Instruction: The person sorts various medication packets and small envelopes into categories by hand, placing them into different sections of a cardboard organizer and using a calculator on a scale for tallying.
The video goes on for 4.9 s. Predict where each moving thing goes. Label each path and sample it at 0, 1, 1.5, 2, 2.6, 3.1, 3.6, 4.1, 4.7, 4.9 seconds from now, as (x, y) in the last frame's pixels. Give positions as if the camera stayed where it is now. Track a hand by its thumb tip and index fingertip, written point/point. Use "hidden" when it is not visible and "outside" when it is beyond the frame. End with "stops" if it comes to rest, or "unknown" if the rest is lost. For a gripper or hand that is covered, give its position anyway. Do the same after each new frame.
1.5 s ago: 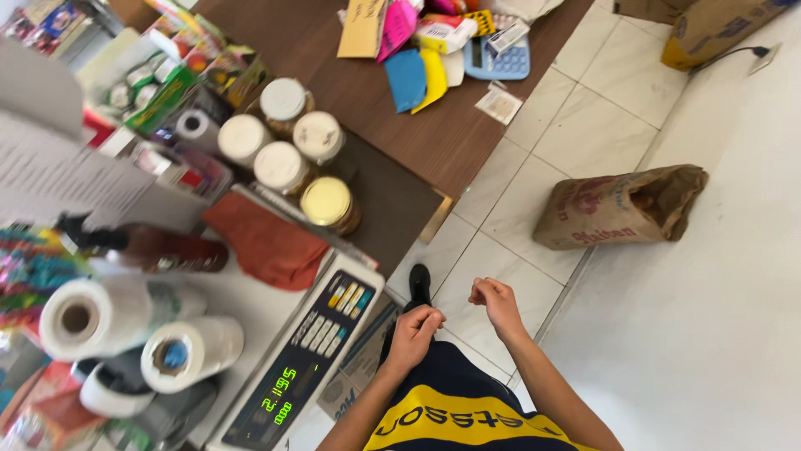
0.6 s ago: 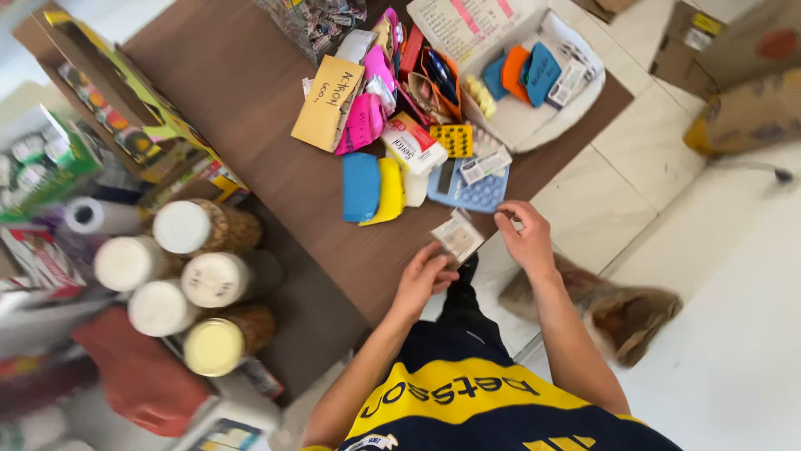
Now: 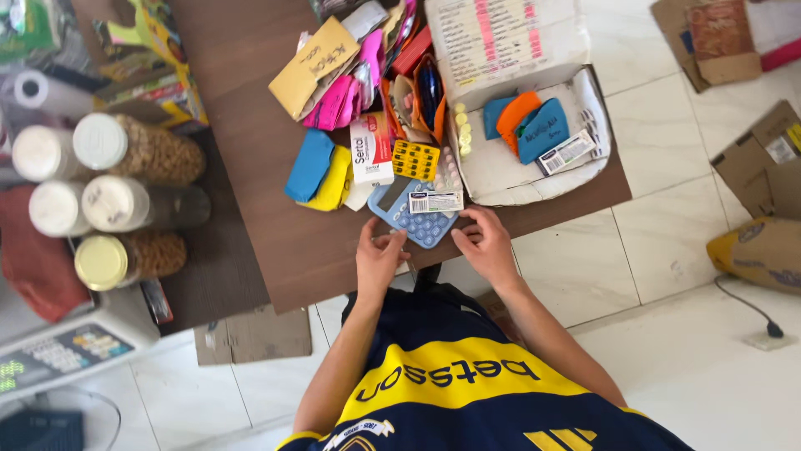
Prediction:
bunch of blue and orange paper envelopes: (526, 123) (526, 123) (539, 121) (534, 114) (582, 136) (598, 131) (599, 124) (465, 138) (304, 154) (297, 152)
small pink-handled scissors: hidden hidden hidden hidden (536, 118) (536, 118) (544, 116) (341, 166) (269, 151) (266, 147)
left hand: (404, 231)/(375, 219) (458, 226)/(440, 197) (548, 137)/(508, 83) (538, 142)/(495, 84) (525, 102)/(524, 88) (526, 127)/(524, 125) (530, 136)/(536, 122) (352, 173)/(342, 155) (291, 161)/(280, 145) (295, 160)/(289, 145)
right hand: (456, 231)/(464, 214) (556, 164)/(566, 136) (544, 147)/(560, 97) (530, 140)/(543, 105) (577, 161)/(597, 120) (592, 153)/(618, 117) (591, 153)/(618, 115) (470, 168)/(478, 127) (298, 173)/(312, 138) (285, 170)/(307, 131)

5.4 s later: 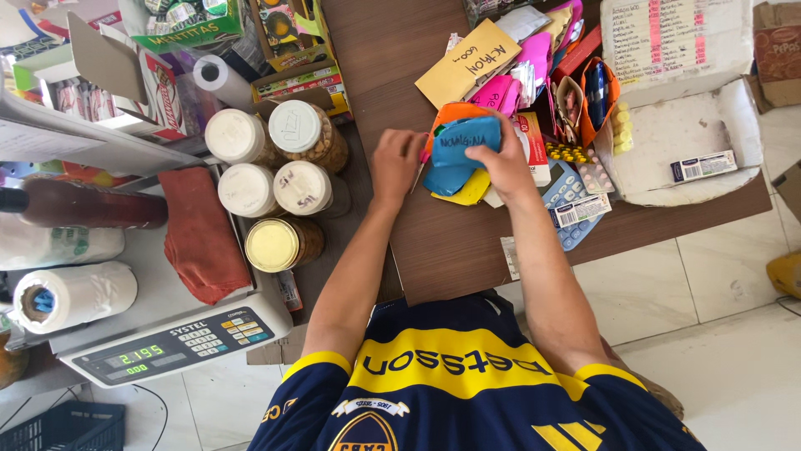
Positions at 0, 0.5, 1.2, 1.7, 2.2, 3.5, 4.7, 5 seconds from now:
bunch of blue and orange paper envelopes: (464, 138) (437, 118) (446, 127) stops
white barcode blister strip: (703, 167) (703, 167) (703, 167) (703, 167) (703, 167) (745, 152) (789, 126) (695, 172)
white barcode blister strip: (582, 210) (582, 210) (582, 210) (582, 210) (582, 210) (582, 210) (638, 195) (594, 215)
left hand: (422, 135)/(418, 140) (425, 116)/(412, 99) (439, 121)/(444, 93) (426, 117)/(428, 96) (398, 162)/(400, 145) (697, 181)/(686, 151) (641, 218)/(636, 187) (591, 237)/(590, 205)
right hand: (460, 151)/(482, 109) (429, 134)/(459, 114) (441, 140)/(477, 124) (452, 138)/(477, 131) (498, 177)/(509, 183) (737, 163)/(732, 141) (719, 138)/(704, 137) (627, 172)/(615, 164)

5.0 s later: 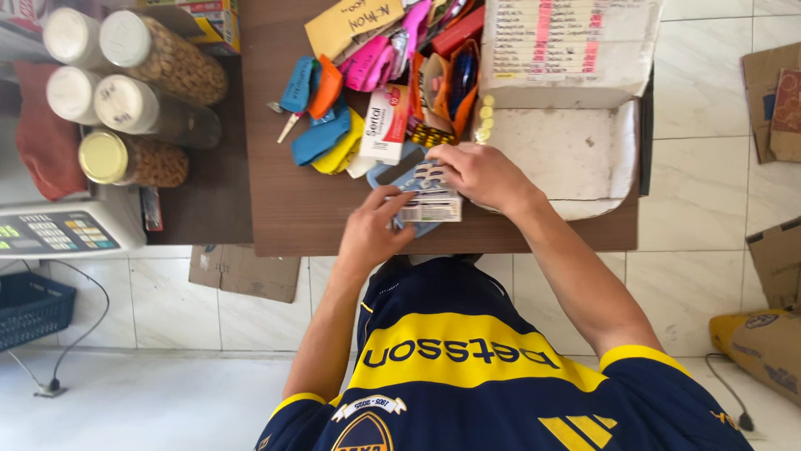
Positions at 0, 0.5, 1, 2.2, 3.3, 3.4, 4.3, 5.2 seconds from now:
white barcode blister strip: (433, 175) (413, 163) (413, 163) (413, 163) (389, 189) (367, 192) (344, 196) (341, 194)
white barcode blister strip: (431, 208) (435, 198) (440, 198) (432, 239) (410, 238) (387, 237) (300, 194) (300, 194)
pale yellow pill blister pack: (484, 119) (484, 119) (498, 121) (426, 163) (438, 165) stops
left hand: (409, 228)/(413, 195) (409, 211)/(412, 181) (448, 204)/(446, 174) (403, 176)/(390, 178) (392, 248)/(390, 237) (372, 246)/(368, 235) (289, 206)/(280, 209) (420, 224)/(383, 206)
right hand: (446, 169)/(434, 158) (497, 141)/(505, 133) (499, 134)/(511, 107) (440, 155)/(445, 150) (400, 207)/(408, 192) (375, 207)/(385, 194) (347, 213)/(349, 201) (438, 235)/(443, 210)

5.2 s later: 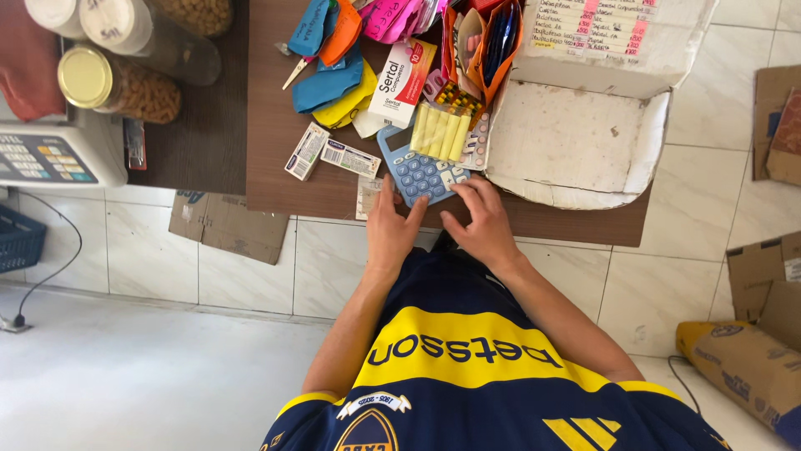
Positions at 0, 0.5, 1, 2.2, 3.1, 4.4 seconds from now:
light blue calculator: (422, 165) (419, 173) (407, 178) (402, 209) (398, 224) outside
left hand: (425, 198)/(387, 174) (417, 195)/(392, 186) (396, 199)/(388, 188) (373, 228)/(380, 218) (368, 230)/(390, 225) (18, 201)/outside
right hand: (441, 212)/(450, 187) (441, 220)/(447, 194) (422, 215)/(431, 184) (437, 212)/(444, 181) (447, 194)/(432, 177) (43, 145)/(41, 107)

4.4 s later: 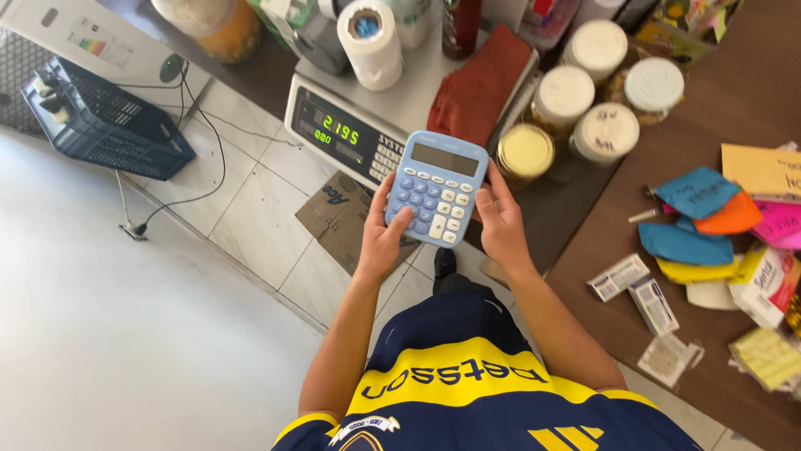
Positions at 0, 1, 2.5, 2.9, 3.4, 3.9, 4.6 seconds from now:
light blue calculator: (436, 188) (417, 111) (426, 88) stops
rust-red cloth: (482, 90) (505, 73) (495, 53) (487, 84) (485, 83) (497, 92) (497, 76)
left hand: (402, 209)/(387, 175) (396, 141)/(382, 88) (403, 131)/(395, 85) (403, 129)/(394, 84) (404, 129)/(397, 85) (403, 129)/(396, 88) (386, 118)/(399, 84)
right hand: (482, 189)/(489, 157) (478, 125)/(483, 101) (487, 95)/(483, 59) (451, 133)/(464, 130) (497, 101)/(522, 65) (467, 124)/(492, 93) (459, 110)/(475, 77)

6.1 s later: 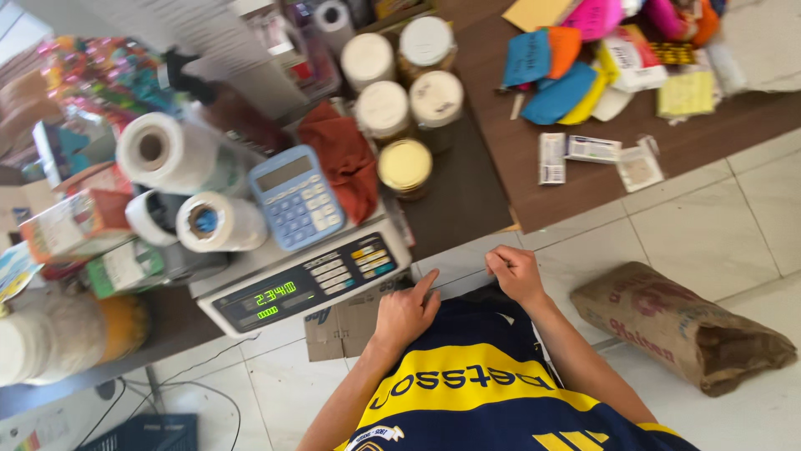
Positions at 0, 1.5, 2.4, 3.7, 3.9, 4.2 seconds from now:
tan envelope labelled Actron 600: (541, 11) outside outside outside outside outside
left hand: (435, 293)/(439, 273) (542, 23)/(508, 12) outside outside outside outside
right hand: (489, 251)/(489, 272) outside outside outside outside outside

